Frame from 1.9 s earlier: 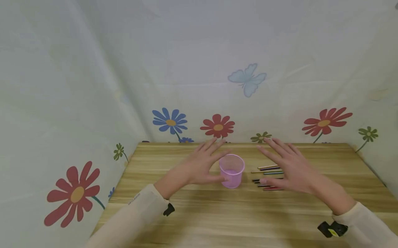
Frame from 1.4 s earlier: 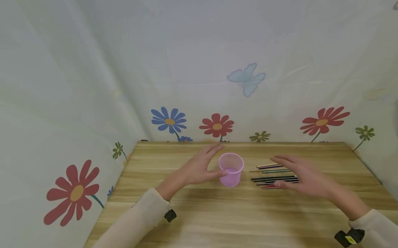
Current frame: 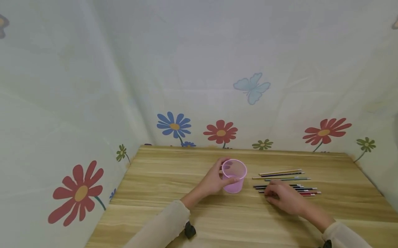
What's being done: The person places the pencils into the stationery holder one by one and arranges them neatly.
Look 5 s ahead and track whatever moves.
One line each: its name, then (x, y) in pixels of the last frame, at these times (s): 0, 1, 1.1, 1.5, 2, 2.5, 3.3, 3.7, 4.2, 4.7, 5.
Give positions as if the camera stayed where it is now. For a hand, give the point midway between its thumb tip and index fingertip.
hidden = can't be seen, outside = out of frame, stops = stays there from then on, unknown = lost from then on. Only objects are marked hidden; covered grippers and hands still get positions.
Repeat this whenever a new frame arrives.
red pencil: (290, 195) (290, 194) (288, 191) (273, 181) (254, 156) (238, 161) (233, 168) stops
right hand: (259, 195) (257, 190) (257, 186) (253, 166) (252, 132) (237, 136) (230, 145) (230, 149) (229, 151) (231, 153) (240, 157)

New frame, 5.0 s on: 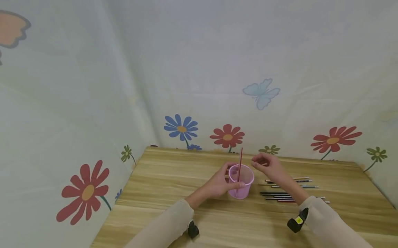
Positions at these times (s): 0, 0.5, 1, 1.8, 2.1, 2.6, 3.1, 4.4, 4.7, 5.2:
red pencil: (303, 202) (303, 202) (303, 202) (304, 203) (305, 204) (307, 209) (307, 209) (294, 186) (285, 177) (261, 155)
right hand: (247, 161) (268, 184) (274, 200) (273, 202) (273, 202) (272, 203) (271, 203) (270, 166) (265, 155) (254, 134)

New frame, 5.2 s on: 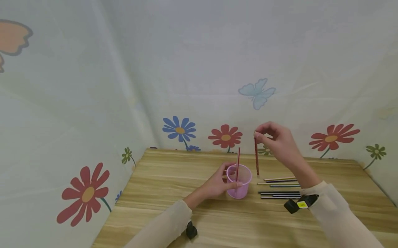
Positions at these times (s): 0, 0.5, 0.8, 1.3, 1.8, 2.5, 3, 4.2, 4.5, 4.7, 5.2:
red pencil: (257, 155) (246, 158) (244, 168) (242, 172) stops
right hand: (250, 134) (246, 136) (243, 144) (240, 151) (240, 155) (254, 178) (257, 195) (257, 196) stops

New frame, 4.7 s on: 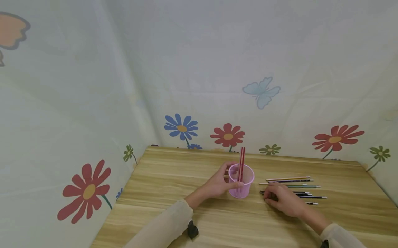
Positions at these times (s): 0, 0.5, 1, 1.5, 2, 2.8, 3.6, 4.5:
black pencil: (291, 200) (291, 199) (292, 200) (289, 199) (277, 191) (261, 154) (247, 168) (243, 171)
right hand: (259, 197) (259, 198) (259, 195) (260, 182) (260, 168) (263, 131) (246, 145) (246, 155)

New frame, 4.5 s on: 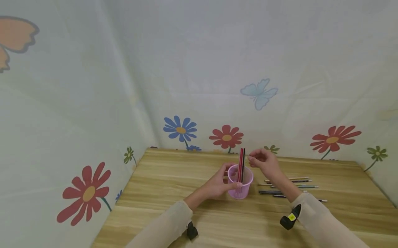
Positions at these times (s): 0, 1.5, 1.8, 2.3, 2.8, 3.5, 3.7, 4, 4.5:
dark blue pencil: (300, 198) (299, 199) (298, 200) (301, 208) (302, 208) (302, 208) (301, 209) (295, 202) (283, 187)
right hand: (245, 156) (271, 196) (269, 198) (268, 200) (268, 199) (268, 199) (268, 199) (269, 192) (263, 167)

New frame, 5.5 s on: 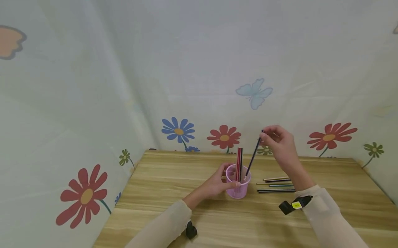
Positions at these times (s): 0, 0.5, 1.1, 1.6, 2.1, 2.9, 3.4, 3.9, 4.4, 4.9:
dark blue pencil: (254, 155) (241, 165) (234, 171) stops
right hand: (256, 133) (241, 143) (232, 150) (231, 153) (233, 155) (233, 158) (244, 160) (263, 169) (262, 186) (257, 191)

